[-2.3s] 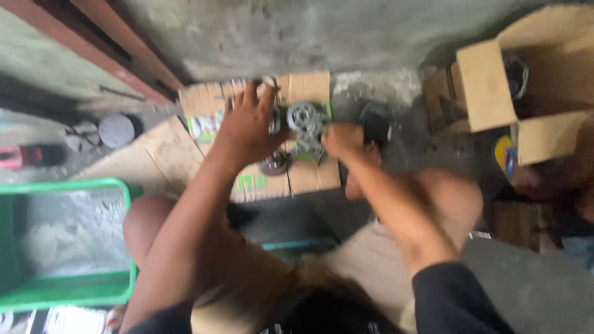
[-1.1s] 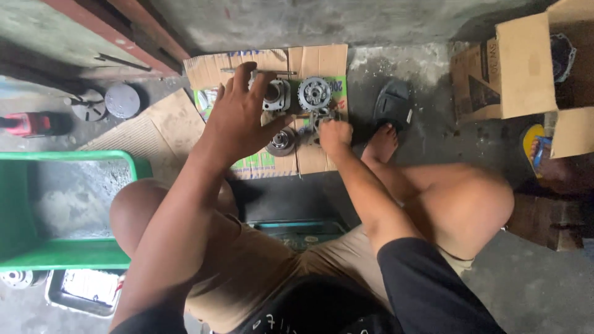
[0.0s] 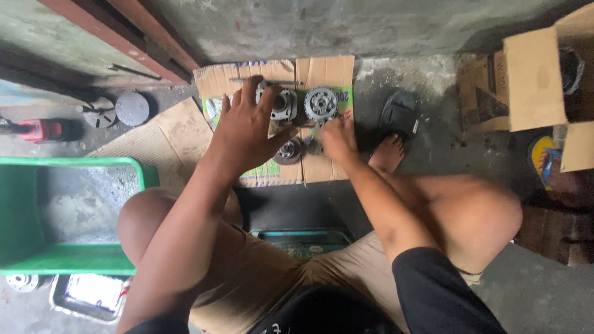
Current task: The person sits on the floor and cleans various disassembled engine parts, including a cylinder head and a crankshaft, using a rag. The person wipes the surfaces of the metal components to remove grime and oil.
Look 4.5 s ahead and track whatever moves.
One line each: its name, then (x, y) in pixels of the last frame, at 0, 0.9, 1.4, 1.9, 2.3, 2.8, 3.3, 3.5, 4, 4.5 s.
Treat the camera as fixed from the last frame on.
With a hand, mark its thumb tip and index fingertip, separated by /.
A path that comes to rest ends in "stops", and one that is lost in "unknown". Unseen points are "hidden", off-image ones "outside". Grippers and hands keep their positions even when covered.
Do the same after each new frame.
dirty tan rag: (314, 145) (311, 141) (312, 137) (309, 138) (309, 141) (312, 138) (308, 119) (292, 130) (280, 148) (287, 145)
left hand: (292, 135)/(277, 92) (291, 132)/(275, 88) (288, 136)/(275, 91) (287, 137)/(275, 92) (288, 135)/(274, 91) (285, 137)/(270, 98) (278, 138)/(261, 98) (276, 139)/(258, 97) (277, 135)/(255, 98) (273, 141)/(253, 98)
right hand: (327, 136)/(329, 133) (325, 127)/(325, 118) (325, 129)/(327, 127) (318, 134)/(324, 125) (312, 129)/(317, 132) (322, 116)/(328, 127) (311, 114)/(315, 123) (290, 132)/(297, 135) (286, 151)/(280, 140) (293, 148)/(292, 136)

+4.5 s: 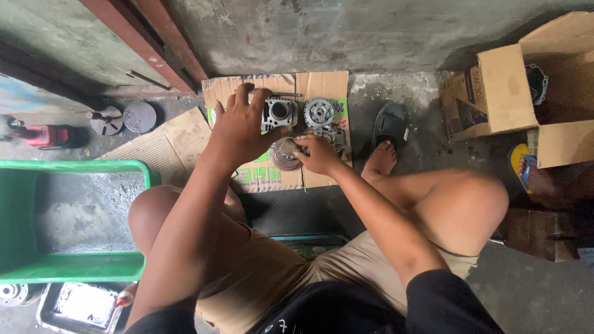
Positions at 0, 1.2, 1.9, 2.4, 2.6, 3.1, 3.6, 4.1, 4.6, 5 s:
dirty tan rag: (291, 148) (291, 150) (290, 151) (287, 150) (288, 146) (342, 109) (349, 97) (358, 103) (358, 110) (350, 115)
left hand: (283, 134)/(267, 96) (285, 162)/(288, 150) (274, 173)/(289, 152) (275, 176)/(291, 152) (285, 166)/(287, 157) (277, 146)/(279, 127) (265, 109)/(264, 98) (262, 99)/(260, 90) (266, 83)/(253, 80) (267, 87)/(257, 81)
right hand: (296, 151)/(294, 140) (289, 153)/(291, 141) (293, 149)/(293, 157) (295, 147)/(288, 145) (298, 148)/(291, 140) (344, 110)/(340, 95) (352, 88)/(346, 85) (365, 93)/(354, 94) (365, 106)/(358, 105) (358, 113)/(345, 108)

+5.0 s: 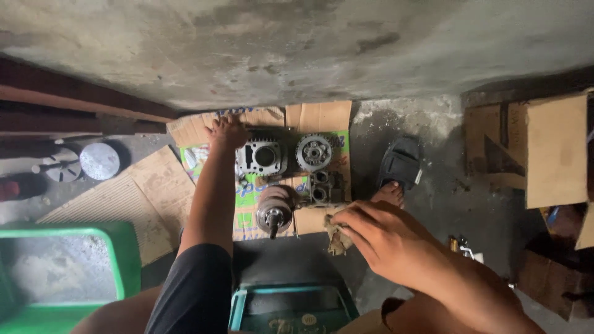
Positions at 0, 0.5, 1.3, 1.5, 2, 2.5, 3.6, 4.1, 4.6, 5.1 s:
dirty tan rag: (338, 235) (334, 233) (336, 190) (336, 175) (365, 220) (345, 218) (310, 204) (294, 209) (300, 207) (305, 204)
gear shift shaft with lever arm: (255, 127) (246, 136) (247, 132) (275, 126) (280, 145) (339, 167) (283, 186) (280, 199) (282, 189) (281, 193)
left hand: (246, 125)/(235, 113) (239, 132)/(218, 134) (237, 141)/(230, 148) (260, 150)/(250, 144) (253, 199)/(265, 182) (303, 222)/(312, 204) (249, 211)/(250, 208) (257, 217)/(263, 226) (255, 208)/(261, 227) (247, 216)/(254, 236)
right hand: (348, 234)/(332, 222) (345, 232)/(330, 222) (342, 188)/(339, 173) (345, 173)/(353, 159) (391, 215)/(386, 220) (361, 212)/(388, 208) (303, 200)/(310, 192) (307, 213)/(289, 206) (297, 204)/(288, 209) (310, 198)/(297, 200)

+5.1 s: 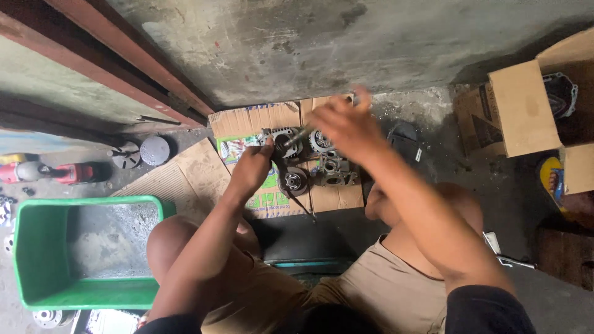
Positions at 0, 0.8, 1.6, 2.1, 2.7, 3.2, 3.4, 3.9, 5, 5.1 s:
dirty tan rag: (314, 123) (348, 101) (356, 90) (339, 94) (301, 130) (337, 99) (348, 94) (371, 84) (367, 82) (375, 78)
gear shift shaft with lever arm: (297, 138) (306, 134) (309, 130) (301, 125) (311, 128) (320, 132) (326, 134) (335, 130) stops
left hand: (272, 142)/(277, 167) (283, 158)/(283, 141) (298, 145)/(302, 142) (291, 147)/(292, 145) (287, 142)/(289, 149) (296, 142)/(296, 148) (301, 147)/(311, 158) (315, 159)/(317, 153) (320, 135)/(312, 178) (321, 134)/(317, 169)
right hand: (317, 119)/(307, 120) (352, 93)/(345, 70) (372, 81)/(347, 93) (348, 95)/(326, 109) (296, 135)/(297, 139) (340, 92)/(329, 113) (369, 81)/(347, 101) (394, 66)/(367, 87) (390, 68)/(358, 81) (402, 65)/(371, 74)

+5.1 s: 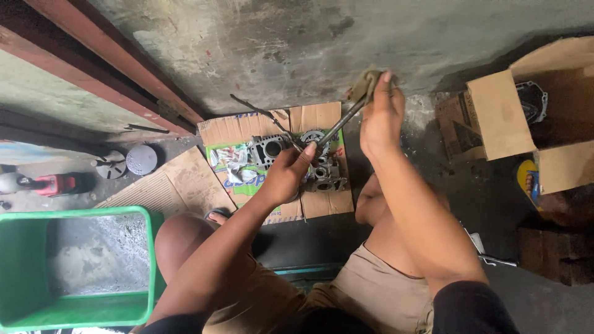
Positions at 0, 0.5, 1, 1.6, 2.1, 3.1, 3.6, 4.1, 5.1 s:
dirty tan rag: (366, 86) (363, 93) (360, 86) (356, 80) (298, 122) (280, 130) (276, 124) (292, 127) (312, 159)
gear shift shaft with lever arm: (329, 134) (324, 136) (307, 131) (313, 131) (296, 122) (294, 107) (293, 112) (270, 110) (311, 147)
left hand: (315, 140)/(311, 174) (307, 151)/(289, 176) (278, 140)/(285, 167) (300, 146)/(290, 168) (291, 140)/(294, 164) (263, 140)/(288, 156) (253, 130)/(281, 144) (242, 125)/(285, 140) (275, 141)/(284, 174)
right hand: (391, 74)/(361, 82) (365, 88)/(353, 65) (290, 158)/(277, 134) (360, 82)/(356, 63) (302, 117)/(282, 132) (290, 134)/(287, 121) (283, 143)/(277, 137) (303, 137)/(294, 131) (287, 164)/(293, 137)

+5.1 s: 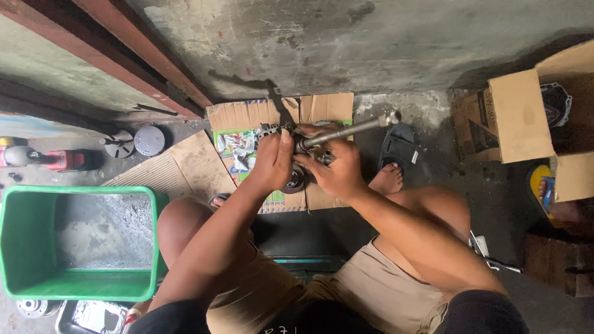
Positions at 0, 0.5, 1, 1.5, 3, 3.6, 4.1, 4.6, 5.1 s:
dirty tan rag: (320, 151) (335, 142) (313, 128) (298, 149) (319, 130) (318, 132) (296, 146) (315, 128) (309, 129)
gear shift shaft with lever arm: (320, 139) (337, 137) (318, 144) (297, 127) (304, 123) (300, 121) (293, 123) (293, 137) (292, 135)
left hand: (283, 130)/(291, 164) (293, 122)/(310, 110) (297, 129)/(306, 119) (272, 117)/(301, 105) (271, 112)/(305, 106) (267, 114)/(296, 111) (261, 120)/(291, 111) (267, 116)/(300, 108) (276, 115)/(300, 121)
right hand: (294, 154)/(302, 127) (313, 140)/(321, 124) (322, 132)/(314, 123) (314, 140)/(296, 138) (303, 142)/(308, 121) (309, 136)/(314, 138) (306, 140)/(295, 137) (321, 129)/(310, 143) (324, 132)/(314, 119)

